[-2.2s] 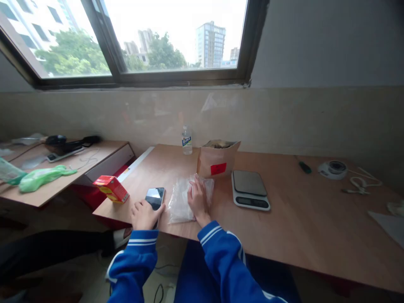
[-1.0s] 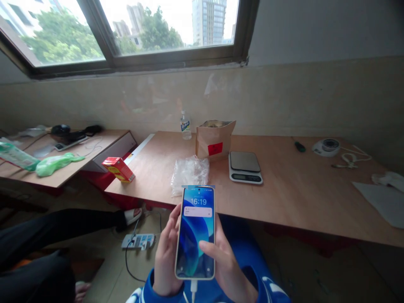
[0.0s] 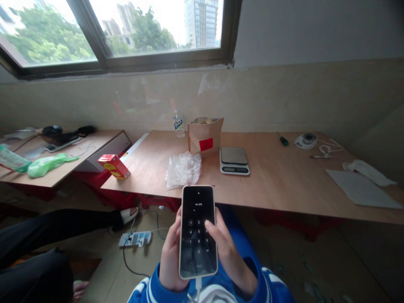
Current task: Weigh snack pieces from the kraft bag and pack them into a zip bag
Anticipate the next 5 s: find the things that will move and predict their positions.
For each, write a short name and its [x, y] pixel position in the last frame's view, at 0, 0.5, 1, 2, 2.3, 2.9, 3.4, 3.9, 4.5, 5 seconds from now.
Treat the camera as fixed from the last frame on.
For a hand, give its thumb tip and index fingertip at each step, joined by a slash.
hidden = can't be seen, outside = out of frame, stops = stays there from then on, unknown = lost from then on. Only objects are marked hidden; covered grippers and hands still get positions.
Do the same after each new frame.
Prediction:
smartphone with white charging cable: [198, 231] [196, 235] [198, 237] [201, 235] [206, 235] [205, 230] [180, 198] [151, 172] [175, 183] [159, 178]
right hand: [207, 219]/[200, 204] [193, 252]/[195, 211] [203, 239]/[198, 212] [228, 206]/[212, 202] [259, 170]/[262, 164] [262, 173]/[264, 168] stops

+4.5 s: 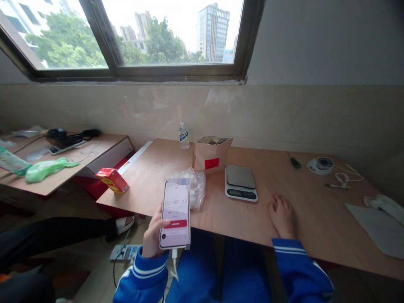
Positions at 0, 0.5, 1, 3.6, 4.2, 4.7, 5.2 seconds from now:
smartphone with white charging cable: [175, 214] [159, 202] [147, 194] stops
pale snack piece with dark edge: hidden hidden hidden hidden [266, 138] [269, 183] [271, 182]
brown snack strips: hidden hidden hidden hidden [255, 136] [261, 175] [265, 176]

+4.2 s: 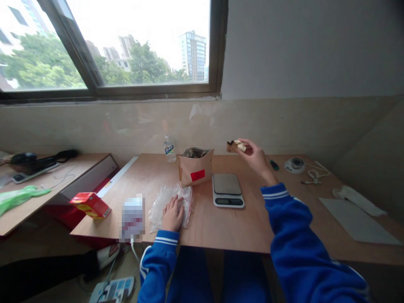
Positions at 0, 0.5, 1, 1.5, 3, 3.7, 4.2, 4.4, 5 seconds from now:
pale snack piece with dark edge: [241, 146] [252, 188] [253, 187] [253, 187] [254, 188] [227, 178] [219, 177] stops
brown snack strips: [232, 146] [244, 181] [246, 182] [246, 182] [246, 182] [246, 182] [246, 183] [246, 183] [255, 178]
right hand: [236, 151]/[236, 142] [251, 192]/[251, 181] [242, 200]/[235, 197] [237, 198]/[234, 201] [250, 187]/[254, 181] [227, 178]/[227, 174] [246, 185]/[247, 180] [246, 185]/[249, 181] [249, 180]/[253, 177]

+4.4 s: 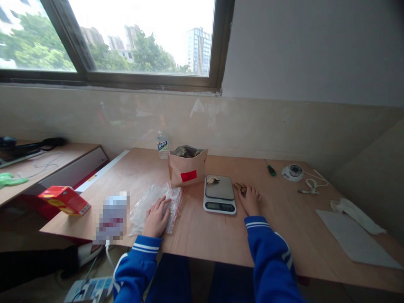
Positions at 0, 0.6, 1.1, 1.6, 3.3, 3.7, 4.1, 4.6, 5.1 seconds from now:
kraft paper bag with red label: [187, 167] [187, 167] [187, 167] [187, 167] [195, 174] [198, 177] [200, 177] [201, 195] [201, 195]
brown snack strips: [241, 188] [250, 183] [223, 189] stops
round pale snack piece: hidden hidden hidden hidden hidden hidden [190, 165] [191, 176] [215, 192]
left hand: [168, 208]/[170, 201] [168, 208]/[170, 201] [168, 208]/[170, 200] [171, 181]/[176, 173] [195, 178]/[198, 174] [195, 176]/[200, 169] [183, 159]/[186, 160] [188, 179]/[188, 172] [210, 191]/[211, 187]
right hand: [240, 190]/[244, 186] [243, 185]/[248, 183] [256, 185]/[248, 183] [254, 185]/[244, 187] [250, 184]/[240, 188] stops

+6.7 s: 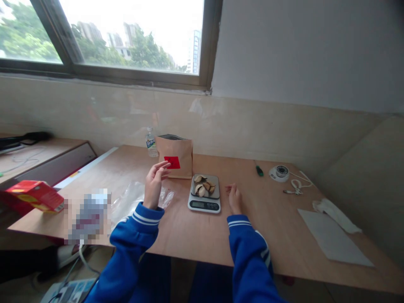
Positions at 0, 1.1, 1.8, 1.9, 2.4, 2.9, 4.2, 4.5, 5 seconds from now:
kraft paper bag with red label: [175, 157] hidden [164, 159] stops
clear zip bag: hidden hidden [162, 205] [164, 205] [177, 220] [180, 222] [177, 221] [174, 219] [175, 214]
brown snack strips: [209, 187] [209, 187] [209, 187] [209, 187] [209, 187] hidden [207, 185] [210, 189] [178, 218]
round pale snack piece: [201, 191] [201, 191] [201, 191] [201, 191] [201, 191] [201, 192] [177, 224] [176, 222] [173, 221]
right hand: [234, 183]/[226, 188] [233, 183]/[225, 188] [232, 199]/[222, 203] [218, 212]/[209, 214] [197, 217]/[197, 228] [200, 195]/[198, 188] [206, 189]/[207, 181] [207, 190]/[209, 184] [198, 213]/[194, 203]

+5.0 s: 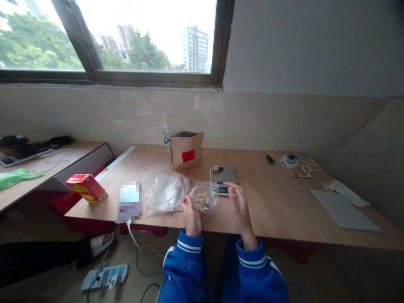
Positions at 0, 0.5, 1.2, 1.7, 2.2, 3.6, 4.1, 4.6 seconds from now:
clear zip bag: [204, 196] [214, 191] [218, 200] [213, 200] [208, 202] [214, 206] stops
brown snack strips: [205, 200] [211, 194] [224, 201] [214, 203] [212, 205] [213, 208] [223, 210] [221, 210]
round pale snack piece: [201, 203] [215, 198] [227, 206] [218, 209] [214, 209] hidden hidden hidden
left hand: [188, 195]/[188, 197] [194, 196]/[197, 193] [200, 189]/[200, 191] [194, 192]/[194, 193] [193, 197]/[194, 195] [204, 201]/[205, 198] [200, 199]/[201, 199] [200, 201]/[198, 197]
right hand: [229, 189]/[223, 183] [223, 194]/[222, 183] [238, 192]/[230, 190] [234, 190]/[228, 188] [215, 169]/[213, 165] [225, 194]/[219, 191] [241, 195]/[235, 190] [236, 201]/[235, 199]

